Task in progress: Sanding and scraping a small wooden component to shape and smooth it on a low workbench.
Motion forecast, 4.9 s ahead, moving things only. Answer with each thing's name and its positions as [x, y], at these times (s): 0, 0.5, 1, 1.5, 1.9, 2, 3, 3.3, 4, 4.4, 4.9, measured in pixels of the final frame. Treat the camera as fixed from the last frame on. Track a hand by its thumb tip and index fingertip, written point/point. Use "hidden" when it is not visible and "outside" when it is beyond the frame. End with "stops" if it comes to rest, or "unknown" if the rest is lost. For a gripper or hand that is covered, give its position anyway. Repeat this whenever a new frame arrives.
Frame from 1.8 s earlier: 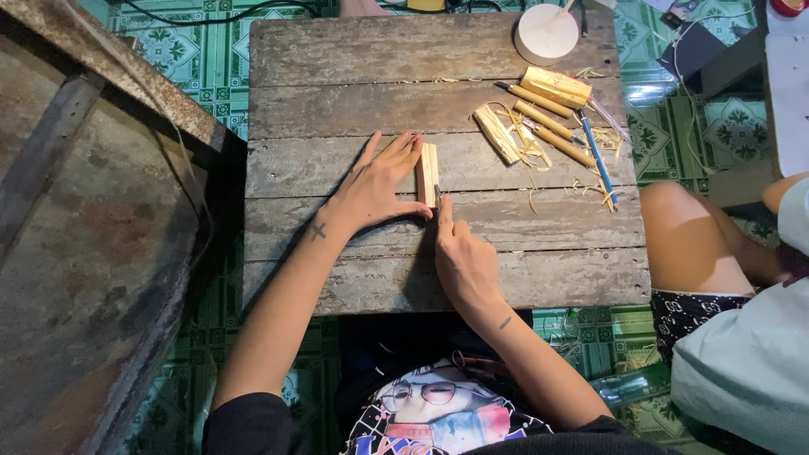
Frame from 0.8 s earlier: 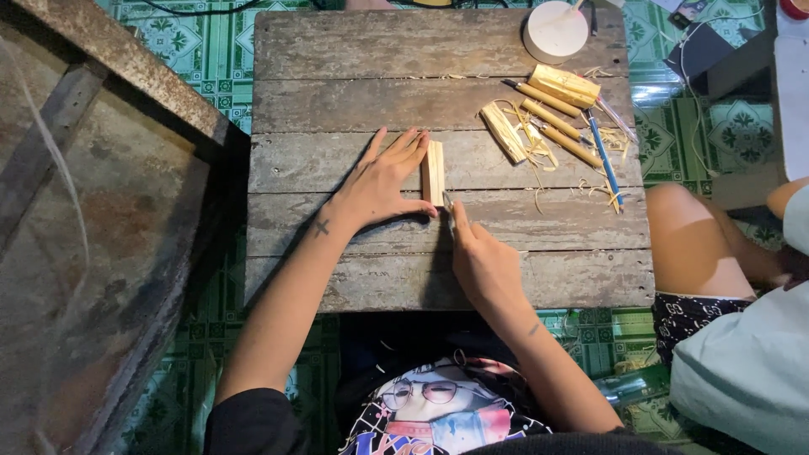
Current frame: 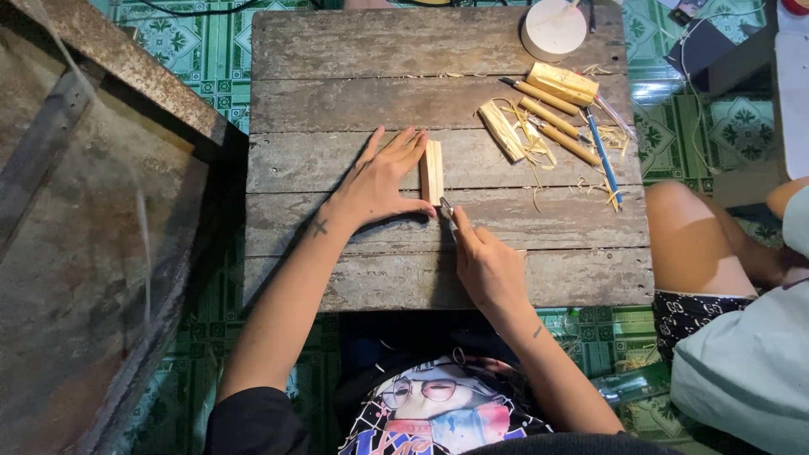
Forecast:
wood-handled carving chisel: [450, 216] [448, 217] [446, 214] [446, 212] [446, 210] [446, 209] [447, 196] [447, 215] stops
right hand: [459, 234]/[452, 205] [460, 239]/[450, 206] [460, 243]/[449, 204] [459, 243]/[449, 202] [459, 240]/[449, 199] [458, 239]/[449, 198] [457, 226]/[452, 187] [460, 242]/[452, 204] stops

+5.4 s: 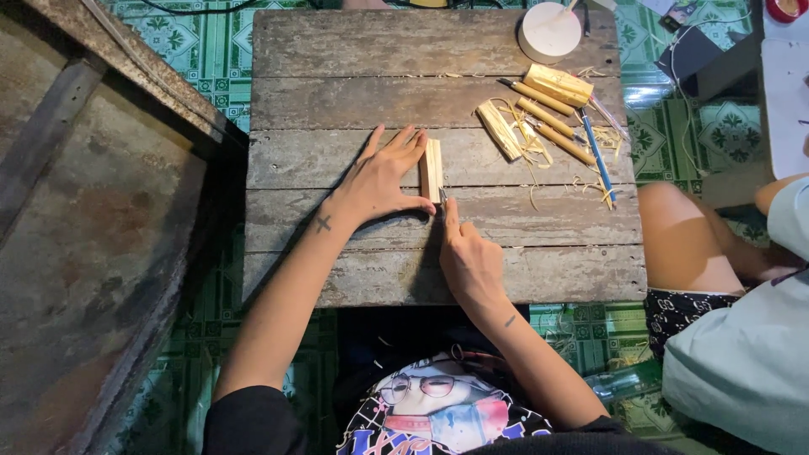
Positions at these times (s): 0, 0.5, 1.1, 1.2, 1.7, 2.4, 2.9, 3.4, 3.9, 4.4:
wood-handled carving chisel: [445, 206] [444, 204] [445, 200] [445, 201] [445, 196] [445, 190] [445, 186] [444, 175] [443, 170] [441, 165]
right hand: [454, 236]/[449, 195] [452, 230]/[449, 192] [455, 229]/[449, 188] [455, 229]/[448, 188] [456, 224]/[449, 184] [450, 215]/[450, 178] [431, 206]/[452, 178] [428, 201]/[452, 168] [436, 195]/[450, 158] [432, 194]/[449, 152]

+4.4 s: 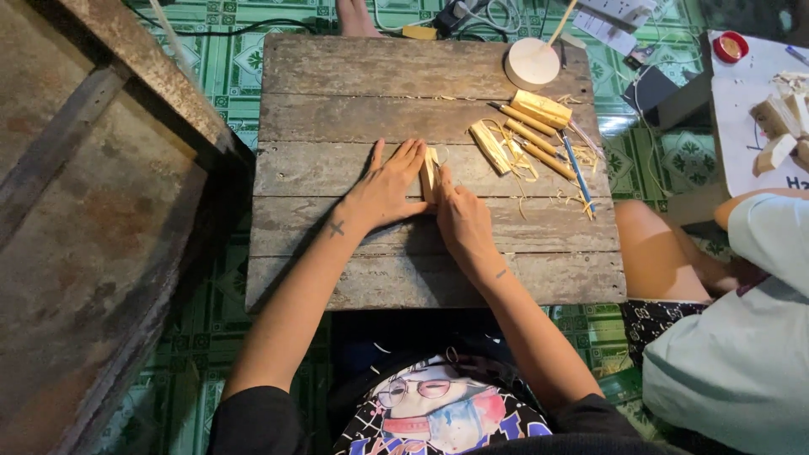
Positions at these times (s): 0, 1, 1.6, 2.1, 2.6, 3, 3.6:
small pale wooden block: [430, 176] [434, 122] [428, 114] [435, 115] [430, 120] [440, 123] [431, 117]
wood-handled carving chisel: [439, 177] [463, 140] [447, 129] [448, 125] [442, 128] [450, 127] [439, 125]
left hand: [426, 208]/[425, 146] [420, 90]/[429, 89] [412, 81]/[446, 95] [418, 85]/[453, 104] [418, 83]/[450, 100] [435, 91]/[464, 114] [414, 90]/[442, 111]
right hand: [430, 204]/[446, 166] [455, 142]/[447, 119] [445, 136]/[455, 98] [446, 136]/[442, 113] [446, 140]/[459, 98] [450, 139]/[459, 101] [445, 141]/[454, 113]

